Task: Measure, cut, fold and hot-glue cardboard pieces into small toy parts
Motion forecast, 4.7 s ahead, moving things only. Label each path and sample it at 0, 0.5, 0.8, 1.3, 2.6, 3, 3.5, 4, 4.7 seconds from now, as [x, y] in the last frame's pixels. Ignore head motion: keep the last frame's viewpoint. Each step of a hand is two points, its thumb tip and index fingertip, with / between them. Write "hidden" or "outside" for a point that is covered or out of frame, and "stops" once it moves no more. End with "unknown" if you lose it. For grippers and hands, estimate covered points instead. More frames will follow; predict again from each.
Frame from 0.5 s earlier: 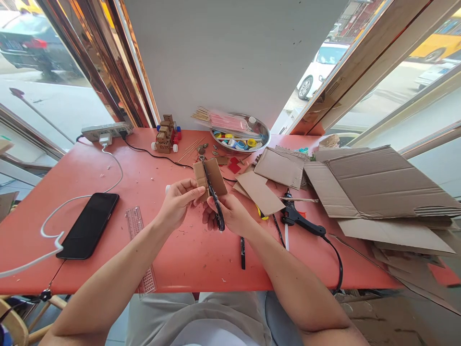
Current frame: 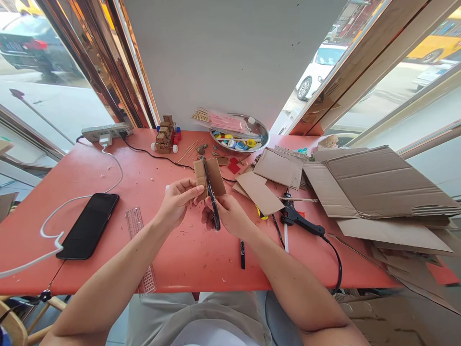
black scissors: [212, 200] [211, 201] [214, 197] hidden [246, 188] stops
cardboard piece with large white label: [211, 177] [205, 177] [202, 177] [195, 171] [213, 190] [224, 188] [242, 179] [216, 195] [211, 200]
cardboard strip with small label: [200, 176] [199, 175] [199, 175] [191, 175] [210, 196] [218, 197] [214, 193] [209, 223] [209, 223]
left hand: [215, 189]/[200, 193] [212, 189]/[200, 192] [212, 189]/[200, 191] [199, 181]/[195, 183] [221, 204]/[208, 205] [222, 196]/[214, 211] [217, 198]/[208, 209] [213, 194]/[211, 196] [210, 198]/[204, 195]

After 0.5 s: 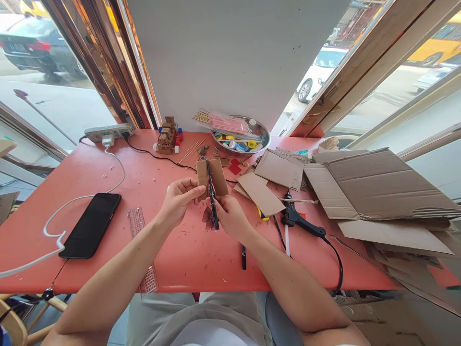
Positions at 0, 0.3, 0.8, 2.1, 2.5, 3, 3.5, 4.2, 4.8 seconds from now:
black scissors: [212, 202] [216, 197] hidden [248, 189] stops
cardboard piece with large white label: [207, 178] [204, 178] [197, 172] [215, 191] [225, 188] [244, 180] [218, 196] [212, 201] [212, 201]
cardboard strip with small label: [202, 176] [202, 176] [194, 176] [213, 197] [221, 197] [216, 194] [211, 223] stops
left hand: [214, 189]/[202, 192] [214, 189]/[202, 192] [201, 181]/[197, 184] [223, 205]/[209, 206] [224, 197]/[215, 212] [218, 198]/[210, 209] [214, 195]/[212, 196] [212, 198]/[205, 195] [211, 198]/[205, 196]

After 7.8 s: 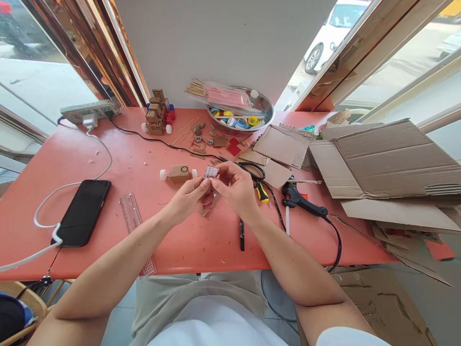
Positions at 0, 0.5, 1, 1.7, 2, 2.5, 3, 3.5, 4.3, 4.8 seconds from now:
cardboard piece with large white label: [210, 177] [208, 180] [208, 184] [206, 184] [208, 184] [206, 183] [208, 184] [207, 183] [200, 175] [200, 175]
left hand: [221, 176]/[205, 195] [221, 176]/[206, 196] [222, 179]/[208, 196] [219, 187]/[203, 198] [222, 195]/[206, 201] [224, 184]/[209, 202] [214, 188]/[206, 198] [212, 188]/[205, 198] [218, 176]/[202, 189] [216, 175]/[202, 188]
right hand: [203, 179]/[209, 177] [208, 183]/[200, 183] [206, 185]/[206, 186] [198, 192]/[199, 182] [198, 189]/[202, 183] [204, 185]/[212, 185] [205, 182]/[211, 188] [205, 181]/[209, 185] [204, 179]/[212, 192] [206, 183]/[214, 196]

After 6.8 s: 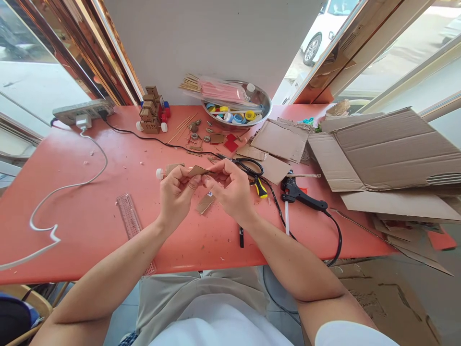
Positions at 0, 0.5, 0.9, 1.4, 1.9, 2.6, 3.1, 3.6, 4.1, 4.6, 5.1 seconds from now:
cardboard piece with large white label: [197, 171] [197, 172] [198, 171] [202, 168] [203, 177] [201, 182] [205, 174] [203, 176] [202, 177] [204, 177] [204, 174]
left hand: [206, 172]/[197, 178] [210, 172]/[199, 180] [206, 173]/[197, 178] [207, 174]/[202, 169] [206, 175]/[200, 174] [200, 182]/[192, 181] [217, 182]/[207, 174] [215, 177]/[203, 182] [205, 176]/[201, 183] [204, 178]/[203, 180] [210, 179]/[207, 167]
right hand: [197, 177]/[207, 177] [198, 177]/[207, 178] [195, 176]/[207, 177] [197, 178]/[203, 173] [197, 176]/[204, 176] [189, 198]/[189, 185] [204, 176]/[197, 177] [201, 174]/[201, 183] [202, 176]/[196, 182] [203, 179]/[197, 179] [206, 175]/[198, 179]

